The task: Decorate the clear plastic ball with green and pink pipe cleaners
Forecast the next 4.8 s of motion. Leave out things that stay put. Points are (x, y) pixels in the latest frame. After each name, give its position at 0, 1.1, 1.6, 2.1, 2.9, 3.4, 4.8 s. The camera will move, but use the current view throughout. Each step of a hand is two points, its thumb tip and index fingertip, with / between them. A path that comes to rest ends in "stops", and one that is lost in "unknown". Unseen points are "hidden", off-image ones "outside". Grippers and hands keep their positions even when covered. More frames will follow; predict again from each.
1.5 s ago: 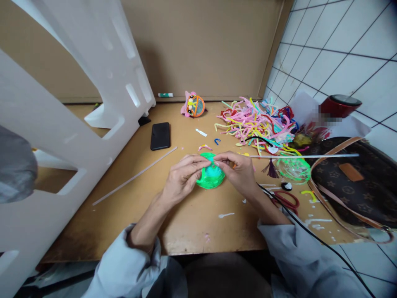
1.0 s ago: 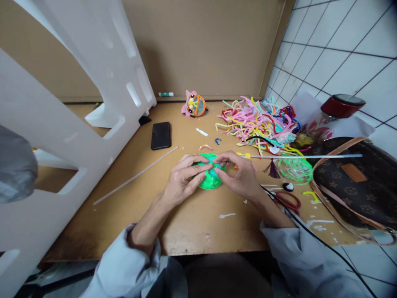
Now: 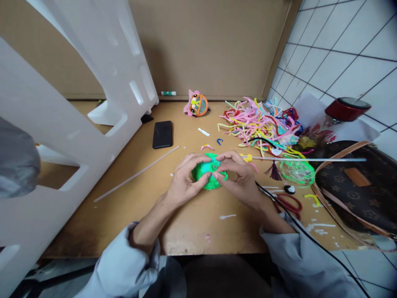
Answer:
right hand: (214, 174)/(215, 176) (223, 174)/(227, 178) (223, 173)/(227, 177) (222, 173)/(227, 177) (221, 172)/(225, 177) (218, 166)/(219, 169) (215, 171)/(211, 173)

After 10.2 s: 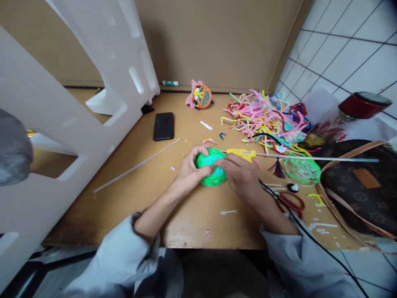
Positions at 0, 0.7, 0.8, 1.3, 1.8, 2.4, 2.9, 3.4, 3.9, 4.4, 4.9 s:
left hand: (212, 170)/(206, 158) (214, 169)/(206, 157) (213, 169)/(206, 157) (214, 169)/(207, 158) (215, 169)/(207, 158) (219, 168)/(208, 159) (219, 169)/(208, 160) (212, 163)/(210, 160) (216, 165)/(208, 158) (211, 160)/(203, 151) (211, 166)/(206, 150)
right hand: (223, 164)/(213, 169) (224, 163)/(225, 168) (224, 162)/(225, 170) (223, 164)/(220, 173) (223, 171)/(214, 171) (221, 172)/(218, 179) (222, 173)/(214, 175) (224, 171)/(215, 174) (220, 170)/(214, 173) (270, 149)/(266, 148) (253, 217)/(247, 216)

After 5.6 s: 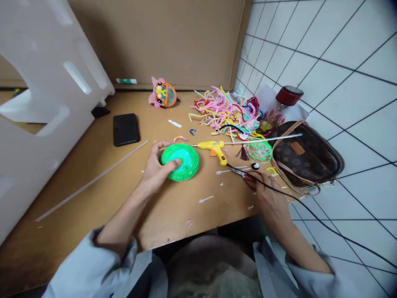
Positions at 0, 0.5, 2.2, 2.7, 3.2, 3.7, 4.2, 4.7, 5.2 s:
ball wrapped in green pipe cleaners: (181, 162) (178, 158) hidden (178, 157) (180, 160) (182, 160) (172, 150) (173, 151) (175, 153)
red-handled scissors: (247, 177) (245, 212) (186, 160) (189, 158) (189, 156) (192, 154) (193, 155) (186, 160) (187, 162)
left hand: (179, 161)/(169, 147) (171, 154)/(164, 146) unknown
right hand: (260, 187)/(255, 179) (247, 214)/(237, 201) (180, 159)/(187, 150) (182, 156)/(188, 149) (183, 159)/(186, 149) (176, 156)/(187, 143) (187, 155)/(192, 147) (192, 162)/(193, 161) (193, 163)/(193, 166)

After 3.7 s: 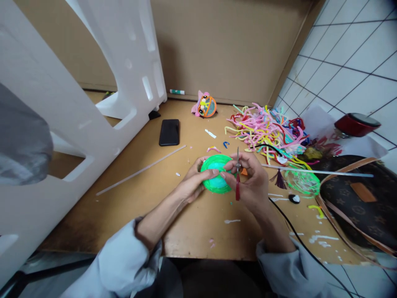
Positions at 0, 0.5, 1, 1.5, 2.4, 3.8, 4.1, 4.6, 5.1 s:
ball wrapped in green pipe cleaners: (218, 174) (209, 162) (210, 163) (211, 165) (217, 173) (216, 177) (216, 177) (217, 175) (218, 175)
red-handled scissors: (238, 175) (233, 174) (223, 175) (223, 178) (263, 176) hidden (252, 188) stops
left hand: (219, 172)/(214, 160) (209, 158)/(201, 154) (210, 160)/(198, 155) (212, 163)/(199, 155) (217, 169)/(207, 157) (218, 172)/(211, 160) (217, 173)/(211, 159) (213, 169)/(214, 167) (209, 171)/(221, 172)
right hand: (218, 171)/(229, 160) (225, 171)/(230, 163) (225, 177)/(226, 177) (226, 179)/(225, 182) (261, 169)/(273, 172) (226, 178)/(226, 173) (222, 177)/(225, 176) (223, 174)/(225, 173) (227, 169)/(229, 168)

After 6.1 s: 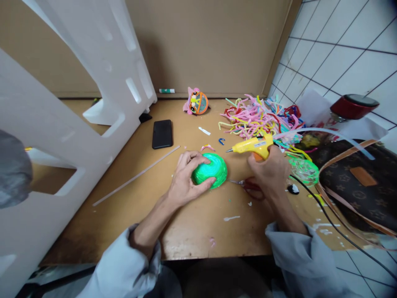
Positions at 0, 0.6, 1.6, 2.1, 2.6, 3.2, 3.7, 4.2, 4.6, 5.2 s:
yellow hot glue gun: (256, 147) (249, 155) (247, 155) (249, 152) (247, 155) (246, 159) stops
right hand: (253, 155)/(261, 151) (246, 163)/(249, 157) (247, 164)/(249, 161) (243, 160)/(250, 161) (250, 161)/(251, 159) (226, 173)/(216, 173) (223, 173)/(212, 174) (223, 175)/(211, 173) (227, 174)/(215, 171) (226, 176)/(214, 172)

